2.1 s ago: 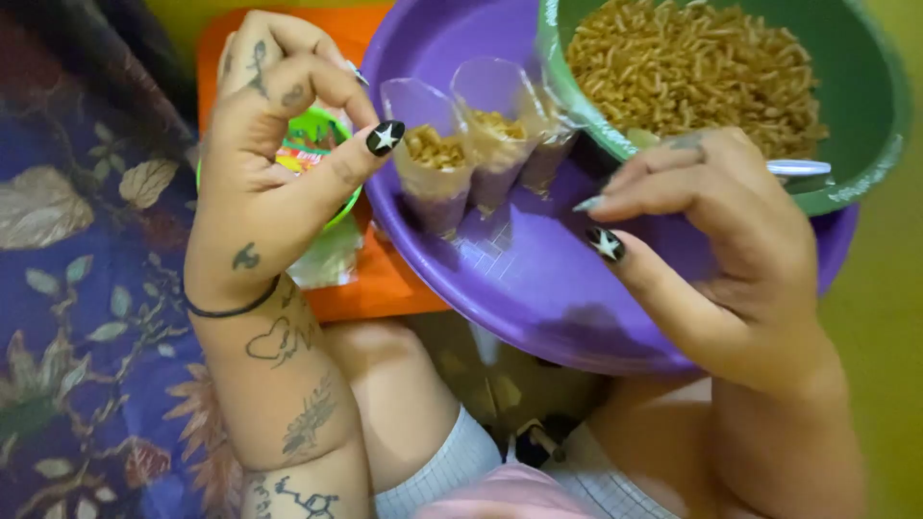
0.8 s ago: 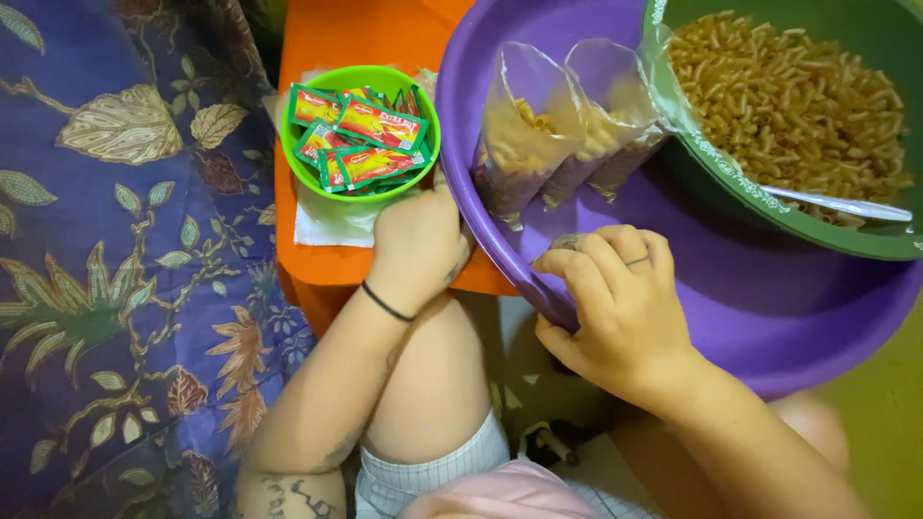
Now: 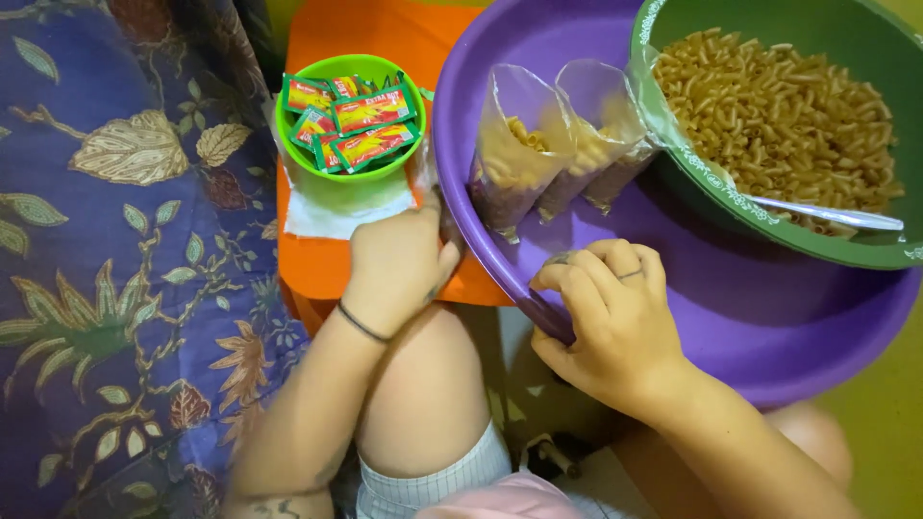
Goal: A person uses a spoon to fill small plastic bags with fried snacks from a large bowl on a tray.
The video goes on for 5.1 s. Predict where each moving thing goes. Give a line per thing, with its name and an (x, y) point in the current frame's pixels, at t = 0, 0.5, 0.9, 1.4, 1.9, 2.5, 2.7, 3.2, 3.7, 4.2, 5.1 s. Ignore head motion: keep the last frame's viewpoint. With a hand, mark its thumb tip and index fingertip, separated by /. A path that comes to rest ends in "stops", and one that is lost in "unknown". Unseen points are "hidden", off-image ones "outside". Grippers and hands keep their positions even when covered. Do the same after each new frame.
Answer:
small clear plastic bag: (427, 176) (423, 181) (541, 245) (750, 244) (678, 301) (681, 274) (688, 276) (653, 294) (650, 288) (701, 276) (698, 272)
left hand: (457, 230)/(425, 210) (403, 207)/(404, 189) (516, 302)/(512, 288) (691, 279)/(714, 221) (673, 287)/(660, 279) (644, 279)/(651, 268) (635, 305)/(659, 299) (645, 300)/(661, 279) (635, 291)/(652, 278) (645, 289)/(644, 269) (649, 278)/(655, 252)
right hand: (548, 323)/(538, 281) (540, 330)/(536, 287) (589, 317)/(583, 250) (779, 254)/(784, 239) (724, 303)/(715, 279) (714, 305)/(713, 272) (704, 281)/(715, 271) (675, 275)/(679, 264) (671, 264)/(691, 261) (745, 296)/(765, 271) (744, 292)/(777, 261)

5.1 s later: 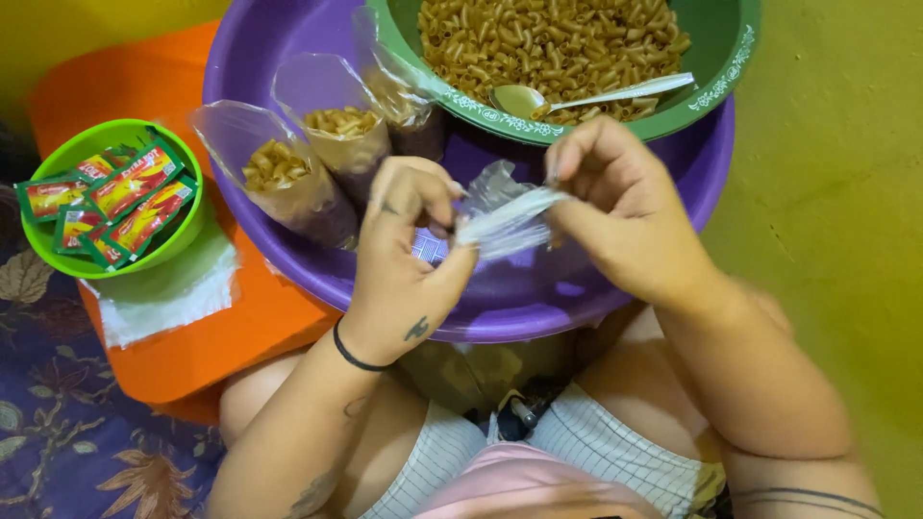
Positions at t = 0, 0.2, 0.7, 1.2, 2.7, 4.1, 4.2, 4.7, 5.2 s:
small clear plastic bag: (503, 216) (525, 217) (511, 230) (509, 227) (540, 225) (562, 216) (570, 233) (536, 228) (525, 212)
left hand: (463, 241)/(446, 218) (485, 258)/(506, 246) (484, 253)/(511, 196) (465, 241)/(496, 190) (463, 233)/(416, 220) (455, 246)/(469, 202) (471, 256)/(479, 235) (405, 217)/(478, 193) (454, 228)/(458, 170)
right hand: (560, 214)/(565, 175) (567, 209)/(563, 211) (554, 243)/(525, 205) (562, 218)/(539, 166) (641, 134)/(634, 158) (613, 227)/(598, 209) (618, 241)/(607, 220) (630, 245)/(590, 249) (621, 211)/(577, 102)

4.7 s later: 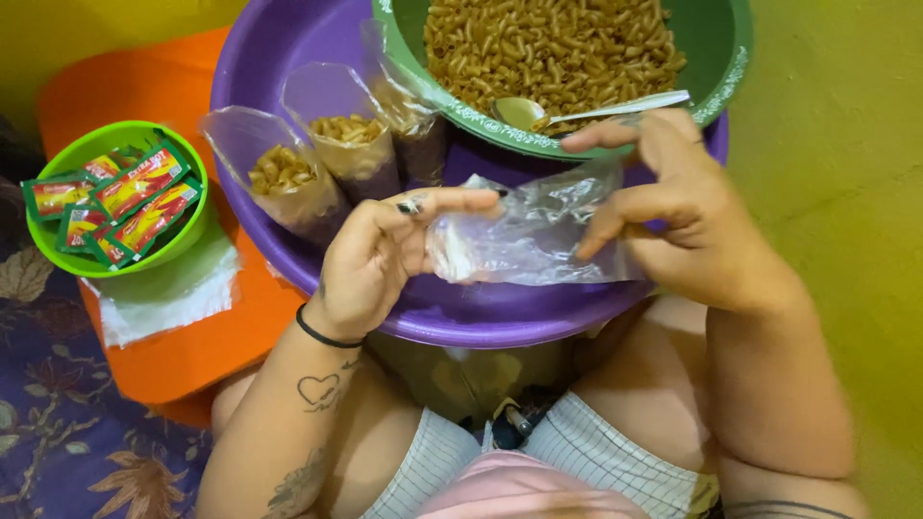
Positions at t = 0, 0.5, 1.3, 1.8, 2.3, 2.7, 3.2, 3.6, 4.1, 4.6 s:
small clear plastic bag: (534, 231) (523, 215) (517, 231) (492, 204) (513, 221) (489, 233) (502, 229) (504, 225) (500, 232) (502, 252)
left hand: (406, 218)/(477, 195) (454, 229)/(459, 173) (443, 202)/(435, 172) (446, 204)/(440, 179) (468, 204)/(478, 209) (491, 243)/(444, 206) (461, 235)/(437, 232) (461, 245)/(504, 206) (485, 240)/(505, 198) (469, 256)/(499, 220)
right hand: (625, 248)/(586, 252) (616, 213)/(574, 109) (588, 165)/(604, 157) (525, 204)/(521, 209) (543, 200)/(530, 206) (515, 240)/(517, 231) (513, 238)/(524, 190) (548, 230)/(509, 226) (516, 230)/(510, 221) (588, 105)/(589, 82)

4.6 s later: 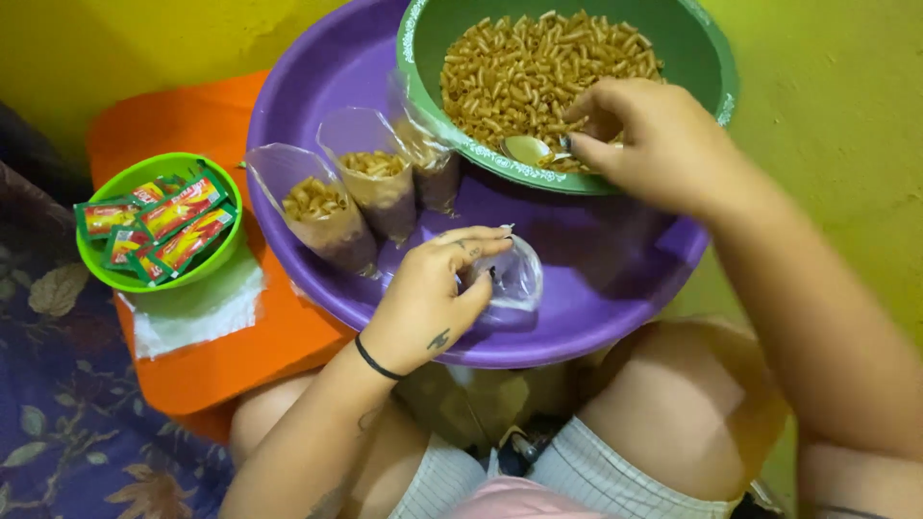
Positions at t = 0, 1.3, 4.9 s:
small clear plastic bag: (508, 278) (503, 281) (447, 261)
metal spoon: (584, 151) (630, 115) (623, 20)
left hand: (477, 282)/(505, 249) (474, 289)/(501, 252) (724, 409)/(733, 430)
right hand: (585, 146)/(585, 126) (645, 85)/(650, 91) (644, 6)/(638, 1)

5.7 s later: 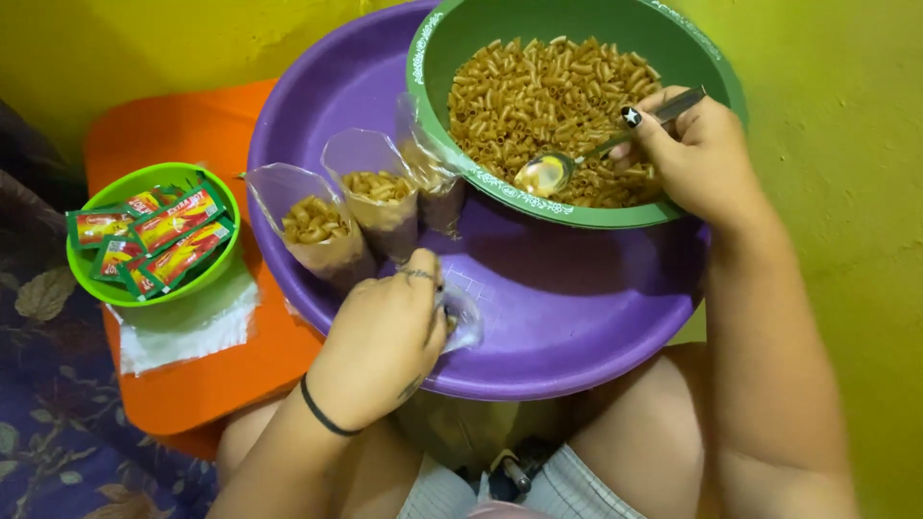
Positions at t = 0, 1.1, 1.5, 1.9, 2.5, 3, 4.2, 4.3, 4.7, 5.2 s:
small clear plastic bag: (456, 317) (484, 304) (485, 296) (486, 294) (485, 295) (488, 297) (493, 307) (492, 307) (489, 310) (486, 318)
metal spoon: (611, 143) (626, 213) (540, 282) (545, 286) (546, 276) (555, 275) (634, 163) (644, 157) (631, 213) (546, 247)
left hand: (438, 309)/(432, 276) (454, 300)/(489, 272) (446, 299)/(487, 264) (445, 303)/(487, 264) (457, 298)/(472, 266) (453, 310)/(486, 275) (459, 318)/(491, 287) stops
right hand: (635, 120)/(632, 120) (651, 182)/(651, 173) (548, 286)/(535, 268) (558, 299)/(537, 281) (558, 295)/(544, 287) (579, 291)/(565, 281) (660, 129)/(660, 133) (677, 122)/(677, 126) (652, 183)/(660, 175) (557, 216)/(553, 218)

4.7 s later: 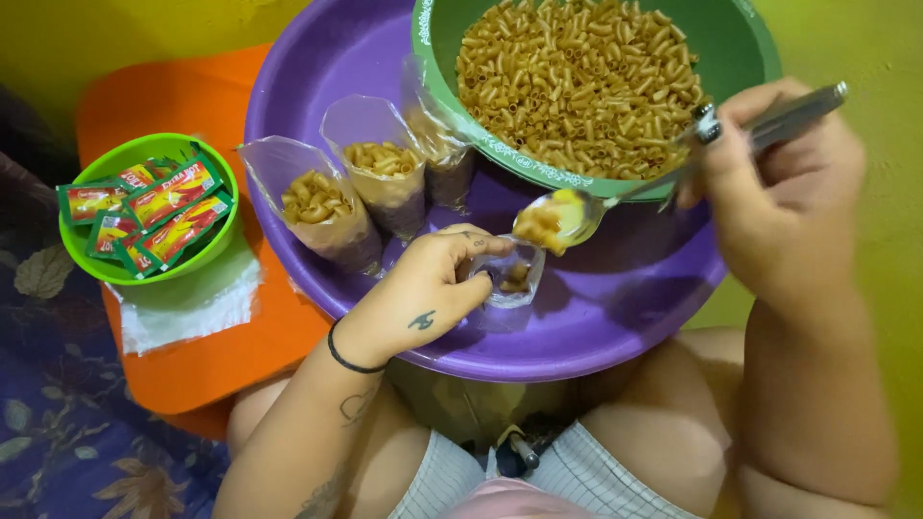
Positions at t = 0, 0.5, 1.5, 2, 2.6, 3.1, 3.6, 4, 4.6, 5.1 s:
metal spoon: (678, 173) (578, 211) (582, 244) (574, 245) (560, 246) (644, 164) (643, 121) (663, 124) (645, 183) (562, 282)
left hand: (481, 285)/(511, 251) (480, 284)/(513, 250) (469, 281)/(509, 242) (466, 276)/(496, 243) (469, 275)/(492, 239) (470, 283)/(511, 254) (473, 291)/(522, 257) (474, 288)/(520, 254) (477, 288)/(513, 267) (485, 278)/(497, 252)
right hand: (706, 138)/(716, 128) (592, 176)/(587, 178) (610, 268)/(589, 249) (599, 261)/(584, 252) (580, 260)/(567, 252) (680, 161)/(681, 151) (665, 112)/(664, 102) (702, 87)/(703, 95) (675, 155)/(684, 144) (573, 307)/(556, 289)

